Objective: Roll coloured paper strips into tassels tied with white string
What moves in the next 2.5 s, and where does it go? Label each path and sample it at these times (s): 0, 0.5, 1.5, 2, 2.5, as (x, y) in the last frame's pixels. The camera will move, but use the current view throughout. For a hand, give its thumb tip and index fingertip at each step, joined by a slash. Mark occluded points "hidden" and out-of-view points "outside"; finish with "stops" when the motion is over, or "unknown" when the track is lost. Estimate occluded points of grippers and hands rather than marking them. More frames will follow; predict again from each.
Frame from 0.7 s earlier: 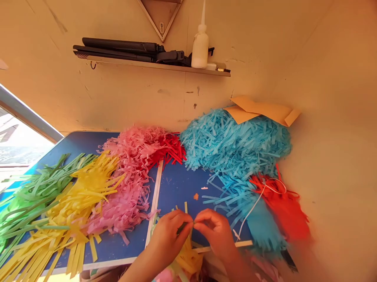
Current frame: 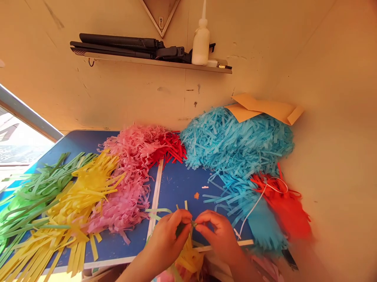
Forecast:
green paper tassel: (181, 229) (181, 230) (177, 217) (183, 223) (190, 229)
orange fringed paper sheet: (285, 206) (285, 206) (285, 206) (277, 194) (287, 207)
left hand: (187, 222)/(191, 222) (192, 225)/(196, 221) (201, 218)/(202, 222) unknown
right hand: (197, 224)/(195, 225) (196, 225)/(197, 225) (205, 222)/(200, 224) (278, 184)/(274, 186) (280, 200)/(281, 209)

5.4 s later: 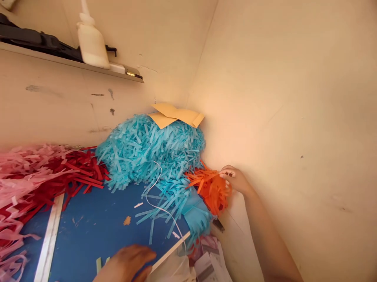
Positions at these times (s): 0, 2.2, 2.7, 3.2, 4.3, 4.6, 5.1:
orange fringed paper sheet: (213, 188) (100, 242) (73, 245) (77, 243) (84, 248) (88, 247) (92, 244)
left hand: (153, 267)/(161, 255) (90, 266)/(103, 255) (71, 261)/(94, 241) (86, 278)/(104, 242) (81, 267)/(91, 266) (81, 250)/(85, 252) (86, 246)/(83, 253)
right hand: (220, 173)/(218, 176) (135, 251)/(138, 262) (106, 245)/(93, 234) (113, 250)/(104, 248) (119, 247)/(111, 249) (117, 229)/(121, 233) (118, 229)/(122, 230)

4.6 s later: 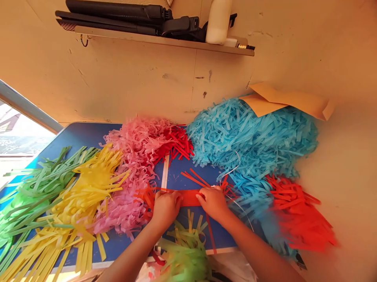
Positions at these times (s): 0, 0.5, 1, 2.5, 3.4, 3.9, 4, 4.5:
left hand: (180, 195)/(180, 197) (181, 193)/(178, 196) (186, 200)/(187, 202) (181, 190)/(177, 196) (185, 196)/(188, 194) (180, 197)/(187, 193) (182, 198)/(187, 193) (179, 194)/(185, 196)
right hand: (199, 193)/(200, 197) (198, 192)/(200, 195) (200, 197)/(196, 195) (200, 189)/(199, 184) (196, 199)/(197, 199) (197, 195)/(198, 195) stops

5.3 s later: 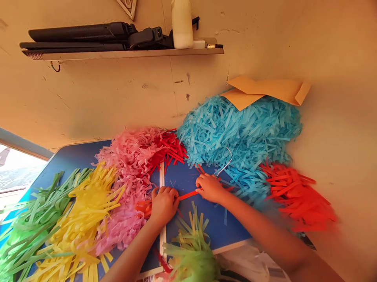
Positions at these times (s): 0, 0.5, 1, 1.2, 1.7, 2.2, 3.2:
orange fringed paper sheet: (187, 196) (187, 196) (186, 196) (187, 195) (188, 194) (188, 195) (195, 209)
left hand: (178, 197)/(178, 199) (185, 200)/(185, 200) (183, 197)/(185, 198) (182, 195)/(185, 197) (182, 197)/(184, 199) (177, 196)/(177, 199) (178, 211)/(189, 211)
right hand: (197, 189)/(199, 189) (188, 193)/(191, 194) (189, 193)/(191, 193) (191, 190)/(192, 192) (194, 191)/(195, 196) (198, 190)/(200, 192) (188, 213)/(187, 214)

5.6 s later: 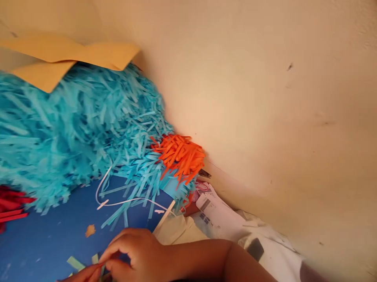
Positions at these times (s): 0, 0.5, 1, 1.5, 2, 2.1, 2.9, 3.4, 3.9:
orange fringed paper sheet: (99, 266) outside outside outside outside outside outside outside outside
white string: (112, 204) (112, 204) (112, 204) (112, 204) (112, 204) (112, 204) (120, 206) (147, 224) (91, 265)

